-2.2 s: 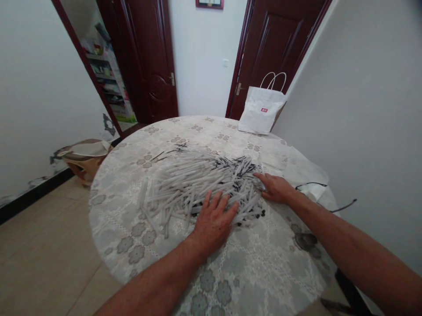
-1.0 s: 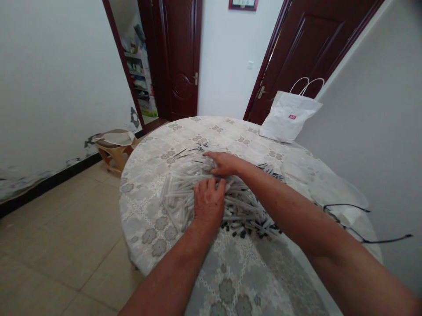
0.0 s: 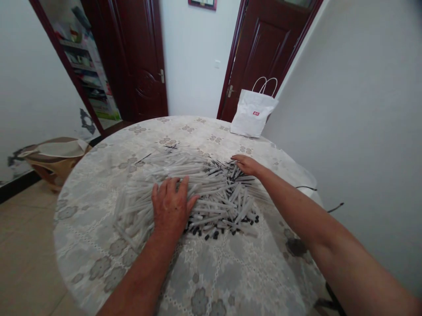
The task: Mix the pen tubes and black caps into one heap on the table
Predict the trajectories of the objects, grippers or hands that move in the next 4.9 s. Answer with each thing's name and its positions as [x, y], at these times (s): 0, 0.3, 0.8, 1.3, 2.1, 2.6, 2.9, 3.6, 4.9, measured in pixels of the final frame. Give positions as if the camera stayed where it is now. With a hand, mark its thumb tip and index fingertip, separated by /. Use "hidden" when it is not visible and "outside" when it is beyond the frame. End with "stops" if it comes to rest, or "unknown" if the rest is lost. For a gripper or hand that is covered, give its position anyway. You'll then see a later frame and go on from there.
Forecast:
pile of translucent pen tubes: [185, 191] [184, 192] [188, 194] [188, 191] [181, 192] [182, 195] [183, 195] [173, 203] [184, 191]
left hand: [193, 195]/[187, 179] [192, 195]/[186, 179] [193, 196]/[187, 180] [193, 196]/[187, 180] [257, 309]/[250, 304] outside [214, 263]/[211, 265] [138, 200]/[134, 200] [143, 198]/[133, 189]
right hand: [237, 164]/[229, 160] [229, 166]/[227, 165] [242, 182]/[240, 180] [257, 199]/[244, 180] [250, 191]/[248, 184] [254, 188]/[252, 181] [241, 185]/[239, 179] [171, 177]/[173, 167] unknown

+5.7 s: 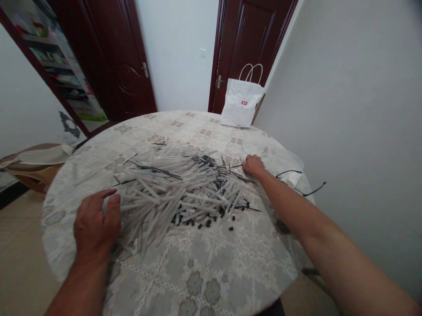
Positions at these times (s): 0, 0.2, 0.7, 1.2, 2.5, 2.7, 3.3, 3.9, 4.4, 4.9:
pile of translucent pen tubes: [173, 189] [173, 190] [175, 190] [171, 189] [158, 194] [154, 196] [158, 200] [160, 199] [167, 195] [166, 195]
pile of small black caps: [204, 219] [204, 219] [204, 219] [211, 217] [226, 201] [225, 200] [225, 200] [225, 200] [213, 213] [223, 206]
left hand: [116, 197]/[116, 191] [118, 197]/[118, 192] [120, 194]/[115, 193] [123, 193]/[116, 190] [227, 269]/[229, 258] [221, 259]/[227, 248] [109, 264]/[79, 255] [148, 235]/[122, 217] [150, 233]/[122, 210] [161, 242]/[140, 211]
right hand: [246, 162]/[249, 160] [243, 167]/[243, 166] [229, 184]/[232, 176] [220, 188]/[227, 173] [185, 181]/[182, 161] [174, 187]/[172, 162] [185, 194]/[187, 174] [159, 194]/[165, 177] [210, 222]/[215, 191] [224, 244]/[231, 205]

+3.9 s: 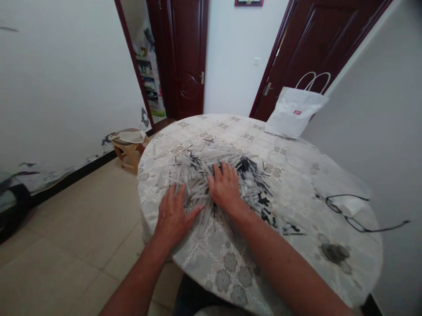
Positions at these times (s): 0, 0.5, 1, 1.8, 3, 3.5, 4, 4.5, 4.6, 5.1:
pile of small black caps: [265, 211] [251, 208] [258, 207] [261, 197] [250, 206] stops
left hand: [198, 206]/[184, 186] [200, 205]/[185, 181] [204, 215]/[195, 186] [215, 205]/[207, 182] [209, 216]/[205, 191] [208, 214]/[205, 190] [163, 203]/[165, 186] [155, 214]/[163, 196] [155, 216]/[163, 202] [159, 214]/[164, 209]
right hand: [209, 178]/[215, 166] [251, 212]/[260, 187] [256, 239]/[269, 206] [225, 198]/[237, 178] [295, 163]/[297, 160] [293, 164]/[291, 161] [283, 178]/[282, 172] [271, 209]/[265, 202] [268, 214]/[262, 206] [258, 241]/[248, 233]

